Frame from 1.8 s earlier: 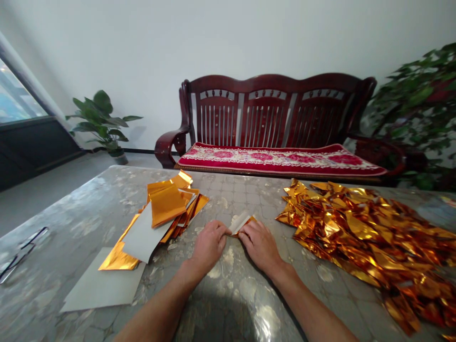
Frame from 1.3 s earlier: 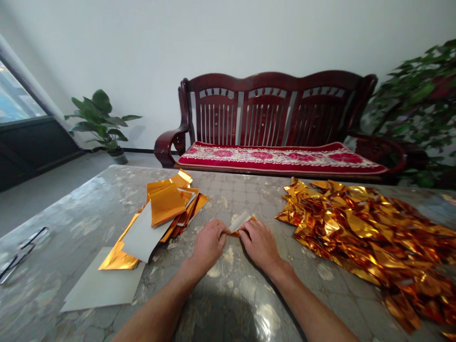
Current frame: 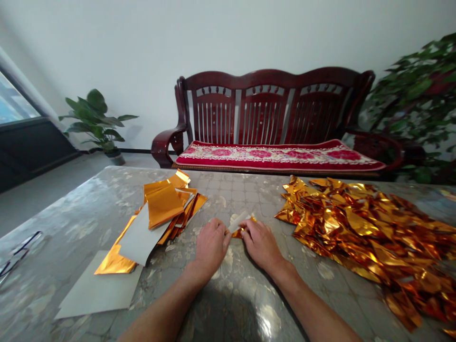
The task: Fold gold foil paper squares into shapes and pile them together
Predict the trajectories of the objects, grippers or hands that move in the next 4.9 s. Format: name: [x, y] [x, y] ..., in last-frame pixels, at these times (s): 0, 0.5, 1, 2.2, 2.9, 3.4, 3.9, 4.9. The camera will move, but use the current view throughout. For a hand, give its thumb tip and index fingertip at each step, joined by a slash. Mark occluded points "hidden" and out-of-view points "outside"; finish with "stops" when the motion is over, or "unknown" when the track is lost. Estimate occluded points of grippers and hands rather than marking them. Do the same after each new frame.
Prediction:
gold foil paper piece: [239, 228] [238, 229] [237, 229] [242, 226] [245, 233] [245, 237] [245, 243] [244, 245]
left hand: [229, 232]/[226, 235] [228, 231]/[226, 235] [227, 232]/[225, 235] [239, 253]/[245, 250] [245, 253]/[247, 249] [245, 252]/[248, 240] stops
right hand: [243, 230]/[240, 228] [244, 229]/[242, 229] [243, 230]/[242, 228] [251, 227]/[248, 226] [251, 225]/[252, 226] [250, 229]/[247, 230] [248, 232]/[244, 231] [247, 234]/[241, 234]

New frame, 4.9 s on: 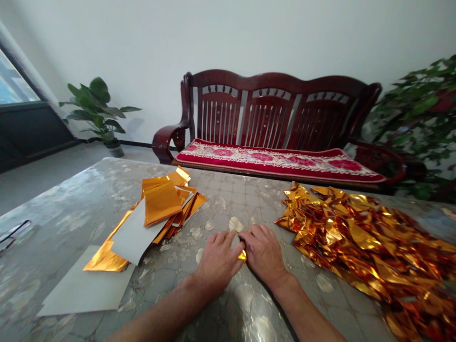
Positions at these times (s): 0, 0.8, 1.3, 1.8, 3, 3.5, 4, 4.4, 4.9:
gold foil paper piece: [242, 250] [242, 252] [243, 245] [234, 235] stops
left hand: [241, 258]/[243, 244] [242, 257]/[243, 245] [243, 265]/[245, 263] [229, 252]/[231, 250] [232, 256]/[240, 243] [231, 256]/[238, 245] [233, 254]/[240, 243] [236, 256]/[239, 249] [235, 254]/[242, 242]
right hand: [246, 239]/[239, 238] [249, 242]/[241, 244] [249, 240]/[240, 243] [244, 239]/[242, 239] [243, 236]/[241, 236] [242, 235]/[242, 234] [244, 232]/[242, 229] [246, 231]/[244, 232] [251, 234]/[239, 234]

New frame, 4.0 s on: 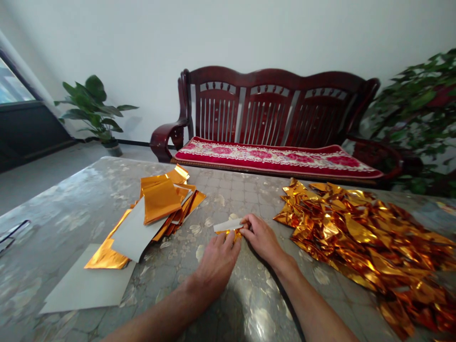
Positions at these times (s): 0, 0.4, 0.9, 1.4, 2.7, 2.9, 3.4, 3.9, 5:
gold foil paper piece: [231, 229] [231, 229] [231, 229] [231, 228] [232, 238] [232, 238] [234, 240] [235, 242] [235, 244]
left hand: [233, 249]/[240, 239] [235, 252]/[238, 245] [235, 250]/[241, 238] [234, 249]/[241, 236] [225, 238]/[220, 229] [223, 237]/[220, 233] [223, 235]/[222, 239] [224, 242]/[223, 243] [229, 243]/[225, 243]
right hand: [244, 229]/[241, 225] [245, 228]/[243, 228] [250, 230]/[239, 230] [248, 236]/[238, 231] [242, 232]/[236, 226] [243, 232]/[241, 233] [242, 233]/[240, 236] [242, 235]/[238, 237] [241, 237]/[242, 237]

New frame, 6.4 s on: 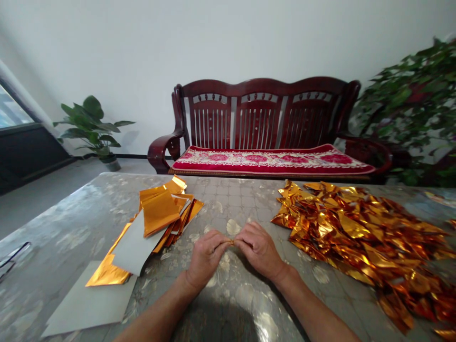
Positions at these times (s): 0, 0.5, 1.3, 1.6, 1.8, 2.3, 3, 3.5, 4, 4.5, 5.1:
gold foil paper piece: [232, 243] [237, 237] [237, 237] [235, 253] [234, 253] [233, 254] [229, 235] [232, 233] stops
left hand: [229, 242]/[231, 245] [225, 239]/[228, 243] [242, 265]/[242, 258] [224, 227]/[227, 235] [229, 234]/[230, 243] [234, 239]/[231, 243] [222, 228]/[218, 232] [222, 232]/[219, 233] [220, 229]/[216, 232] [223, 231]/[219, 234] [223, 231]/[223, 230]
right hand: [234, 239]/[236, 245] [250, 228]/[246, 231] [242, 230]/[244, 243] [235, 240]/[239, 252] [233, 241]/[241, 254] [236, 243]/[239, 256] [243, 232]/[237, 224] [248, 231]/[240, 225] [246, 228]/[240, 226] [246, 229]/[247, 231] [247, 234]/[241, 234]

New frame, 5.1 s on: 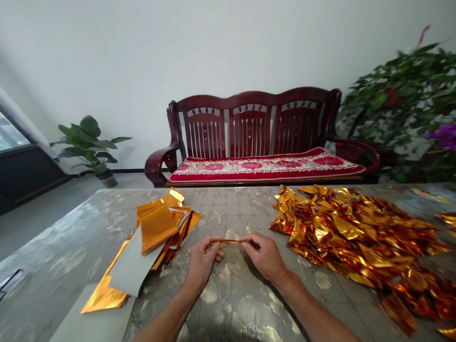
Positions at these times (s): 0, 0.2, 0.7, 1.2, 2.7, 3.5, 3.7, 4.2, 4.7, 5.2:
left hand: [222, 242]/[221, 241] [224, 243]/[223, 240] [221, 246]/[223, 240] [225, 242]/[226, 241] [229, 238]/[229, 248] [232, 242]/[231, 245] [232, 242]/[228, 246] [232, 242]/[227, 245] [234, 242]/[229, 250] [231, 238]/[229, 248]

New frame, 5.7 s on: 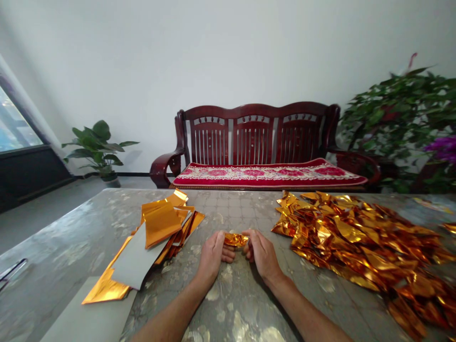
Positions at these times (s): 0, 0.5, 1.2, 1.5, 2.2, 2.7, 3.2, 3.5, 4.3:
gold foil paper piece: [235, 239] [228, 231] [236, 240] [235, 243] [233, 244] [233, 247] [233, 250] [232, 249] [230, 237]
left hand: [226, 229]/[232, 238] [224, 230]/[223, 231] [234, 240]/[233, 238] [233, 241]/[230, 239] [236, 241]/[231, 243] [236, 242]/[231, 247] [233, 241]/[232, 253] [230, 239]/[231, 251] [230, 232]/[227, 234]
right hand: [253, 230]/[242, 235] [256, 229]/[246, 229] [245, 237]/[239, 235] [242, 240]/[237, 241] [241, 243]/[237, 244] [240, 244]/[237, 246] [238, 244]/[236, 252] [237, 241]/[236, 251] [250, 232]/[240, 234]

